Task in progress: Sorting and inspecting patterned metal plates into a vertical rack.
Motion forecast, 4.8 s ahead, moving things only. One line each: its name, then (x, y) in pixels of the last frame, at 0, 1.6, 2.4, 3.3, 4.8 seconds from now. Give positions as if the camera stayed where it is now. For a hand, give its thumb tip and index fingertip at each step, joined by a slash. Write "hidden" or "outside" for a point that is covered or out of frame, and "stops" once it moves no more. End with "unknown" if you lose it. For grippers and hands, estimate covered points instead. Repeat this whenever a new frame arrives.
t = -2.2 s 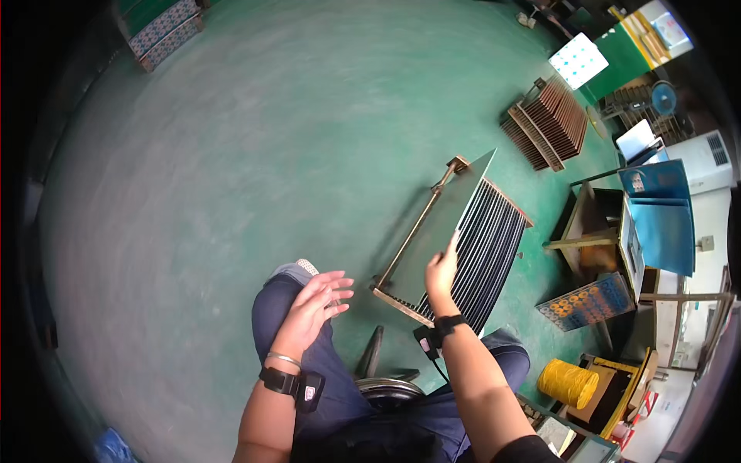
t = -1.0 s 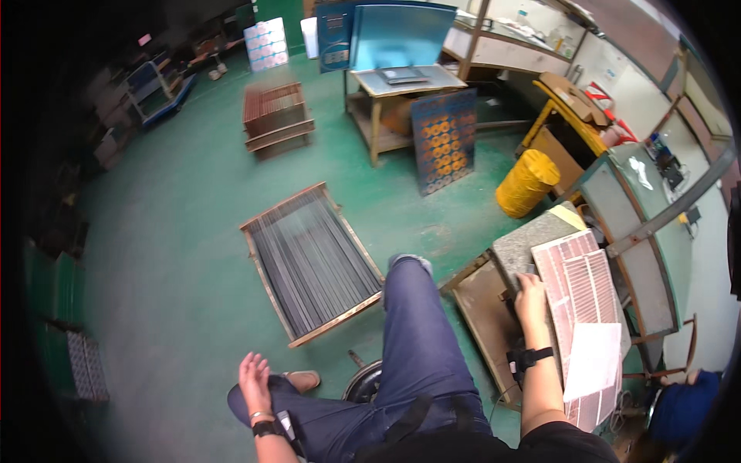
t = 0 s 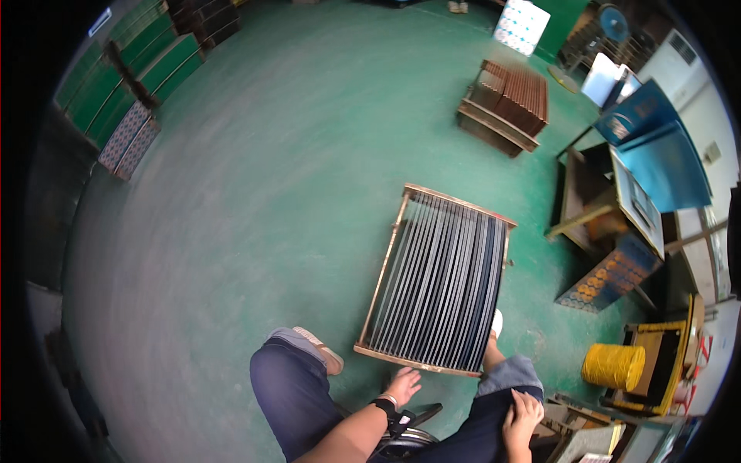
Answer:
rack of dark plates: (438, 281) (383, 276) (250, 278) (193, 331) (221, 401)
left hand: (414, 372)/(411, 367) (246, 395)/(247, 387) (248, 420)/(249, 413) (239, 376)/(248, 371) unknown
right hand: (512, 408)/(514, 393) (480, 267)/(479, 268) (335, 297)/(339, 299) (467, 283)/(464, 282) unknown

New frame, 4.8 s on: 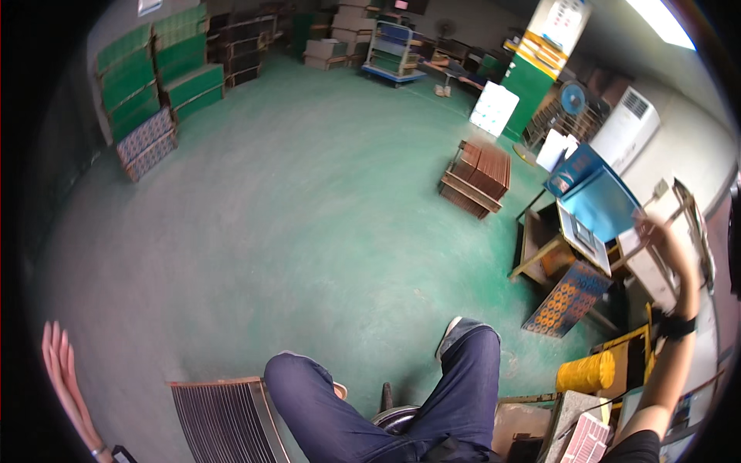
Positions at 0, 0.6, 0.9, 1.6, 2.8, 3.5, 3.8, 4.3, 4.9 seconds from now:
wheeled swivel stool: (397, 418) (397, 418) (397, 418) (393, 398) (426, 336) stops
right hand: (648, 232)/(640, 220) (465, 316)/(461, 315) (391, 379)/(386, 378) (396, 405)/(398, 412) (567, 230)/(564, 227) (488, 218)/(494, 210) (488, 219)/(491, 219) (478, 216)/(478, 216) (466, 229)/(465, 231)

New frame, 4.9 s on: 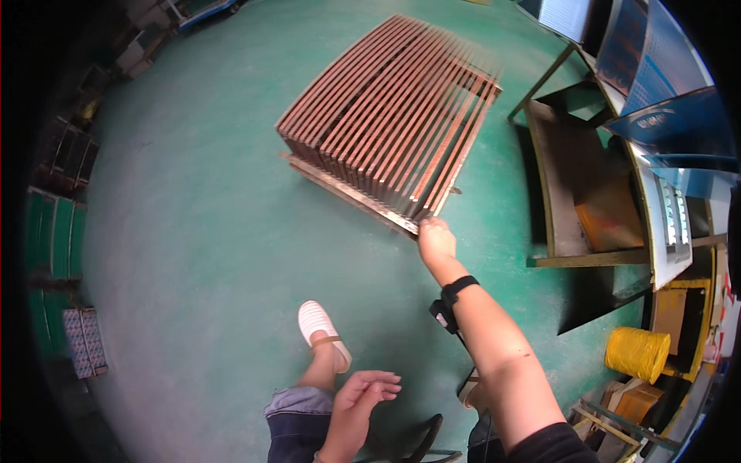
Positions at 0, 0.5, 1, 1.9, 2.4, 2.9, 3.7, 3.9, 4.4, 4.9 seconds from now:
rack of copper plates: (388, 122) (389, 128) (384, 127) (401, 163) (416, 248) (416, 292) stops
patterned copper plate: hidden hidden hidden hidden hidden (520, 314) (520, 298) (571, 333) outside outside
left hand: (374, 384)/(384, 375) (373, 390)/(384, 382) (357, 390)/(369, 382) (348, 387)/(361, 378) (355, 411)/(367, 413) (347, 412)/(357, 405) (345, 446)/(353, 439) (361, 452)/(369, 445) outside outside
right hand: (424, 230)/(424, 229) (415, 255)/(438, 243) (372, 194)/(367, 196) (417, 243)/(412, 247) (418, 362)/(419, 354) (431, 420)/(426, 421) (494, 353)/(496, 350) (542, 391)/(541, 383) outside outside

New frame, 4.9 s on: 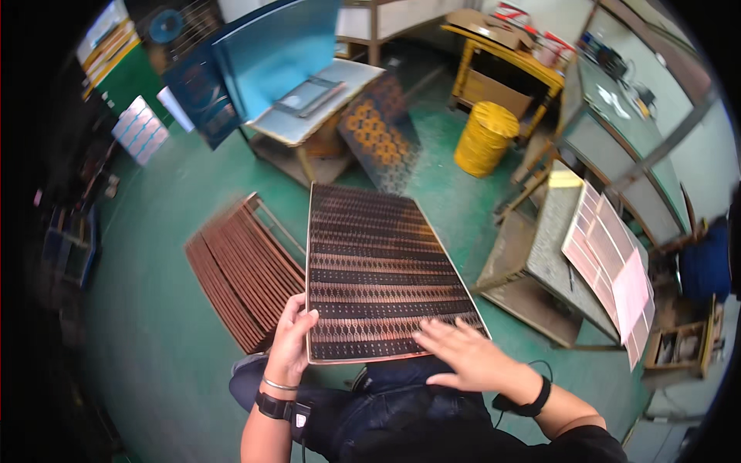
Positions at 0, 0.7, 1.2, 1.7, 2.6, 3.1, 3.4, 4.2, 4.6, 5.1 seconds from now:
patterned copper plate: (380, 278) (475, 299) (480, 284) (503, 272) stops
patterned copper plate: hidden hidden hidden (276, 245) (261, 264) (253, 253) (254, 239) (274, 311) (281, 306) (331, 357)
left hand: (316, 312)/(316, 297) (303, 308)/(311, 302) (293, 297)/(297, 294) (311, 269)/(299, 271) (213, 364)/(221, 348) (194, 389)/(203, 351) (233, 365)/(244, 340) (211, 416)/(217, 404) (209, 416)/(216, 403) (198, 403)/(189, 389)
right hand: (435, 372)/(424, 330) (506, 314)/(508, 310) (503, 282)/(497, 258) (421, 283)/(406, 266) (392, 235)/(375, 241) (396, 265)/(378, 240) (376, 281)/(354, 262) (467, 221)/(435, 227) (463, 230)/(433, 235) (463, 164)/(450, 146)

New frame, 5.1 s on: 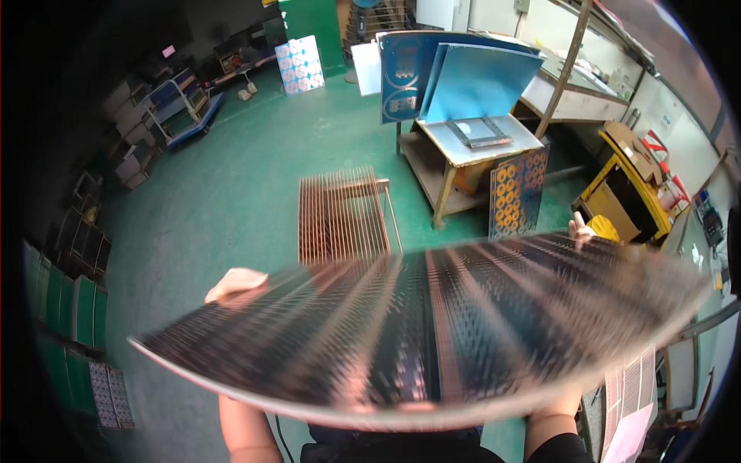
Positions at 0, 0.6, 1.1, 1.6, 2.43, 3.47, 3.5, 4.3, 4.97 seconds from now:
patterned copper plate: (423, 330) (382, 299) (376, 213) (395, 213) (400, 218) (389, 240) (391, 241) (494, 205) (420, 211)
left hand: (258, 300)/(259, 283) (257, 273)/(252, 246) (314, 286)/(328, 268) (310, 307)/(320, 288) (304, 320)/(312, 299) (300, 267)/(310, 252) (300, 266)/(311, 251) (265, 239)/(268, 242) (332, 276)/(328, 268)
right hand: (576, 247)/(573, 230) (543, 262)/(523, 257) (507, 292)/(500, 271) (497, 323)/(490, 313) (480, 346)/(474, 345) (495, 307)/(483, 294) (495, 306)/(482, 294) (543, 294)/(542, 290) (440, 279)/(443, 267)

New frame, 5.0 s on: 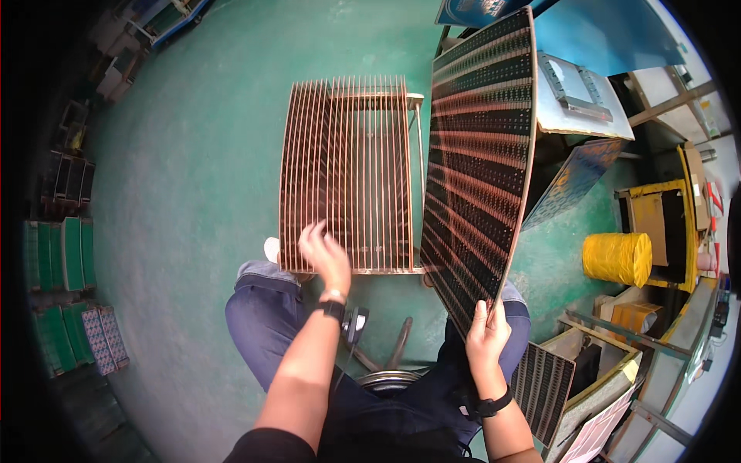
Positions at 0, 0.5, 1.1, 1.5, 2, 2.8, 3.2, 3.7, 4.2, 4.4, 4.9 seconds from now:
rack of copper plates: (350, 176) (350, 176) (351, 177) (357, 193) (355, 201) (355, 201) (355, 201) (355, 201) hidden hidden hidden
patterned copper plate: (477, 179) (452, 174) (438, 159) (447, 181) (417, 196) (409, 207) (409, 207) (409, 207) hidden hidden hidden
patterned copper plate: hidden hidden hidden hidden hidden (397, 203) (398, 203) (404, 200) (356, 289) (383, 310) (448, 312)
left hand: (331, 240)/(327, 228) (332, 289)/(335, 287) (336, 278)/(330, 271) (337, 295)/(331, 289) (388, 324)/(394, 330) (415, 264)/(405, 262) (414, 271)/(403, 264) (398, 276)/(394, 271) (209, 398)/(219, 369) (190, 383)/(222, 365) (251, 367)/(272, 347)
right hand: (479, 303)/(488, 287) (467, 271)/(474, 252) (452, 250)/(460, 228) (457, 272)/(465, 250) (432, 261)/(438, 243) (504, 301)/(506, 283) (501, 300)/(502, 285) (498, 297)/(499, 283) (507, 327)/(485, 301) (519, 354)/(507, 329) (589, 384)/(589, 355)

